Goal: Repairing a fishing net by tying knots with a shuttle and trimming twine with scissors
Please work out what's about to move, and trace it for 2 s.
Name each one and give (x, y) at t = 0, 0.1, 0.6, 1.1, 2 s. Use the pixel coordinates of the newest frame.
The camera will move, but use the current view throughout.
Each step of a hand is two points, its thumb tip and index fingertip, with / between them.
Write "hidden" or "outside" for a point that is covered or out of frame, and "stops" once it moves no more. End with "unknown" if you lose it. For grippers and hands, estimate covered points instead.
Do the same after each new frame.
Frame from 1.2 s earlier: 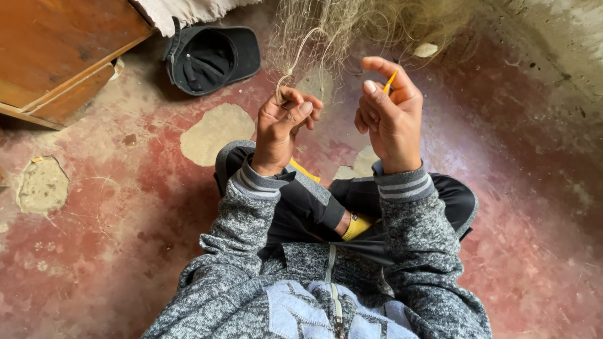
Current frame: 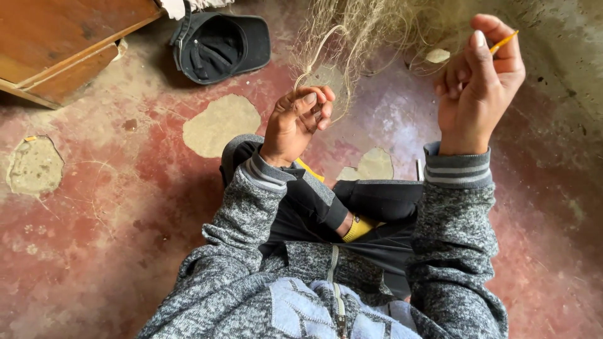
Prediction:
yellow netting shuttle: (501, 43) (502, 51) (451, 101) (361, 96) (343, 109)
pale tangled fishing net: (343, 24) (346, 26) (353, 26) (358, 25) (372, 22)
left hand: (314, 99)/(321, 103) (315, 100)/(322, 104) (320, 102)/(328, 108) (323, 105)/(329, 112) (339, 112)/(342, 114)
right hand: (477, 34)/(475, 24) (479, 41)/(475, 34) (467, 87)/(439, 82) (369, 105)/(355, 92) (350, 105)/(345, 100)

